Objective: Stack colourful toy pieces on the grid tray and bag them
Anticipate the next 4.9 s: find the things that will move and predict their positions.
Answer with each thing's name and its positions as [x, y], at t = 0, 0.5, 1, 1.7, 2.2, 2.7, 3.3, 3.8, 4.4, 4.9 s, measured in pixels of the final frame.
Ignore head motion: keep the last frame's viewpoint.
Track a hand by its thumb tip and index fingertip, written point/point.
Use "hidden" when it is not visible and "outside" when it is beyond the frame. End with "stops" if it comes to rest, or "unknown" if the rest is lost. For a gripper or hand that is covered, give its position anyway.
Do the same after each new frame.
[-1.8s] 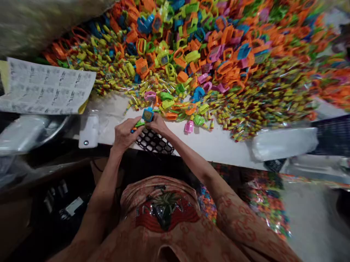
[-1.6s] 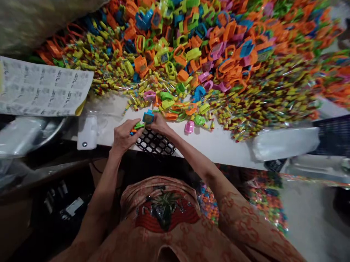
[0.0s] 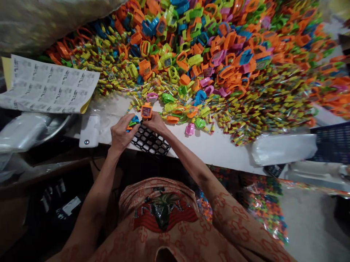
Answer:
black grid tray: [150, 140] [150, 140] [152, 137] [150, 132] [151, 129] [150, 131] [149, 132] [152, 134] stops
blue toy watch: [135, 120] [138, 119] [136, 114] [136, 109] [137, 109] [135, 108] [135, 108] [135, 108] [139, 110] [141, 110]
orange toy watch: [147, 111] [141, 114] [139, 109] [139, 104] [140, 104] [140, 104] [139, 103] [138, 103] [144, 106] [146, 105]
green toy watch: hidden [158, 112] [158, 112] [152, 123] [132, 132] [132, 129] [132, 128] hidden hidden hidden
orange toy watch: [172, 119] [172, 119] [172, 119] [172, 119] [172, 119] [163, 120] [153, 122] [145, 122] [142, 128] [143, 128]
green toy watch: [170, 108] [170, 108] [170, 108] [170, 108] [170, 108] [170, 108] [170, 108] [170, 108] [170, 108] [166, 115]
left hand: [139, 124]/[136, 115] [139, 124]/[138, 112] [125, 122]/[121, 110] [132, 133]/[130, 132] [129, 135]/[131, 133] [129, 133]/[129, 134] [121, 128]/[116, 116] [138, 128]/[139, 121] [144, 127]/[144, 118] [144, 127]/[144, 122]
right hand: [145, 122]/[145, 119] [141, 122]/[140, 122] [163, 111]/[159, 108] [148, 131]/[149, 131] [138, 138]/[136, 138] [162, 112]/[155, 106] [163, 131]/[161, 130] [140, 130]/[141, 129] [183, 114]/[178, 114] [153, 124]/[153, 122]

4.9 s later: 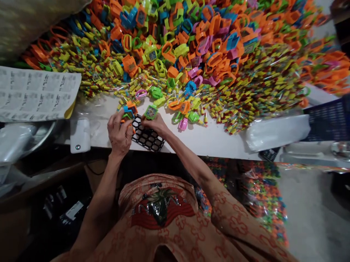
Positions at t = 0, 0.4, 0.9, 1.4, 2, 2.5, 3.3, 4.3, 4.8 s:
green toy watch: [150, 113] [136, 124] [130, 119] [133, 118] [133, 121] [135, 123] hidden hidden hidden
pink toy watch: [183, 124] [183, 124] [183, 124] [170, 121] [175, 121] [146, 114] [137, 118] [138, 119] [138, 112]
orange toy watch: [185, 107] [185, 107] [185, 107] [185, 107] [185, 107] [185, 107] [185, 107] [140, 116] [141, 106]
left hand: [132, 127]/[133, 122] [132, 128]/[131, 117] [134, 126]/[131, 116] [137, 123]/[134, 113] [140, 123]/[133, 120] [139, 123]/[135, 119] [141, 122]/[137, 109] [139, 122]/[138, 109] [141, 118]/[135, 103]
right hand: [142, 122]/[142, 120] [137, 129]/[137, 128] [157, 119]/[152, 114] [172, 121]/[170, 115] [185, 121]/[180, 120] [139, 122]/[141, 121] [196, 98]/[188, 99] [139, 121]/[139, 119] [181, 109]/[175, 110]

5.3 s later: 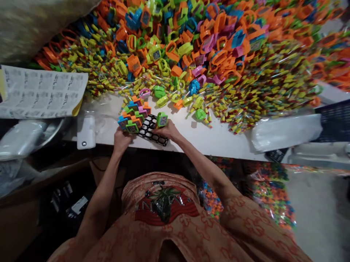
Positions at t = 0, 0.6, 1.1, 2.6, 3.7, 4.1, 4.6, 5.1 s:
green toy watch: [162, 120] [139, 129] [138, 126] [139, 129] hidden hidden hidden hidden
orange toy watch: [179, 105] [179, 105] [177, 104] [152, 117] hidden hidden hidden hidden
yellow toy watch: [162, 101] [162, 101] [162, 101] [162, 101] [157, 103] [156, 104] [140, 119] hidden
left hand: [131, 133]/[129, 127] [129, 133]/[130, 133] [129, 130]/[128, 131] [131, 132]/[130, 133] [144, 119]/[143, 112] [140, 121]/[141, 119] [143, 121]/[142, 111] [143, 118]/[141, 110]
right hand: [152, 131]/[155, 129] [145, 136]/[140, 135] [182, 101]/[178, 101] [148, 127]/[150, 126] unknown

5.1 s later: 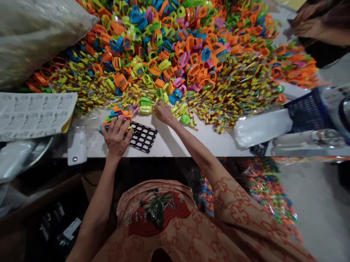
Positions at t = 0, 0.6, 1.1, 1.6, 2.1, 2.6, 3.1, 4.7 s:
black grid tray: [136, 135] [136, 136] [134, 136] [135, 134] [135, 135] [137, 132] [136, 132] [138, 128]
yellow toy watch: [145, 110] [133, 122] [135, 119] [129, 123] [127, 120] [131, 117] stops
pink toy watch: [134, 110] [134, 110] [134, 110] [134, 110] [138, 100] [141, 106] hidden [130, 108]
green toy watch: [185, 119] [185, 119] [185, 119] [185, 119] [185, 119] [185, 119] [185, 119] [140, 135]
left hand: [132, 128]/[130, 121] [132, 128]/[130, 120] [132, 129]/[130, 121] [132, 129]/[130, 119] [135, 122]/[132, 109] [135, 122]/[131, 108] [135, 122]/[131, 109] [131, 128]/[130, 117]
right hand: [158, 111]/[155, 111] [138, 127]/[138, 126] [136, 129]/[135, 127] unknown

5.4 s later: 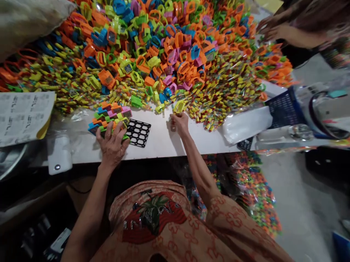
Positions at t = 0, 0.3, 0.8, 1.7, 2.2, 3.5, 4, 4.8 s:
pink toy watch: [126, 111] [128, 112] [116, 108] [120, 110] [125, 110] [117, 111] [125, 112] [123, 114]
blue toy watch: [162, 98] [162, 98] [162, 98] [162, 98] [162, 98] [142, 115] [140, 119] [127, 129]
left hand: [129, 138]/[127, 131] [130, 139]/[128, 131] [125, 142]/[122, 131] [126, 134]/[125, 130] [128, 132]/[126, 128] [124, 136]/[124, 132] [127, 133]/[127, 129] [127, 134]/[127, 123]

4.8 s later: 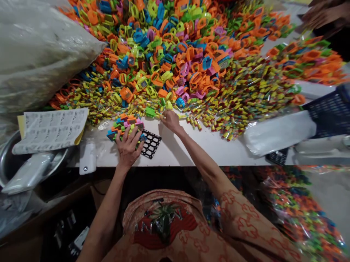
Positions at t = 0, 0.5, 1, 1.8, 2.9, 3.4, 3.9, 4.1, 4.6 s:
black grid tray: [142, 142] [143, 143] [142, 143] [140, 150] [141, 143] [141, 143] [139, 146] [142, 149] [139, 145]
green toy watch: [150, 112] [150, 112] [150, 112] [150, 112] hidden hidden [147, 133] [147, 134] [140, 126]
left hand: [142, 141]/[142, 132] [142, 141]/[142, 133] [143, 141]/[143, 131] [139, 144]/[141, 133] [141, 141]/[142, 130] [141, 141]/[143, 129] [140, 141]/[143, 131] [140, 142]/[142, 132] [139, 137]/[138, 126]

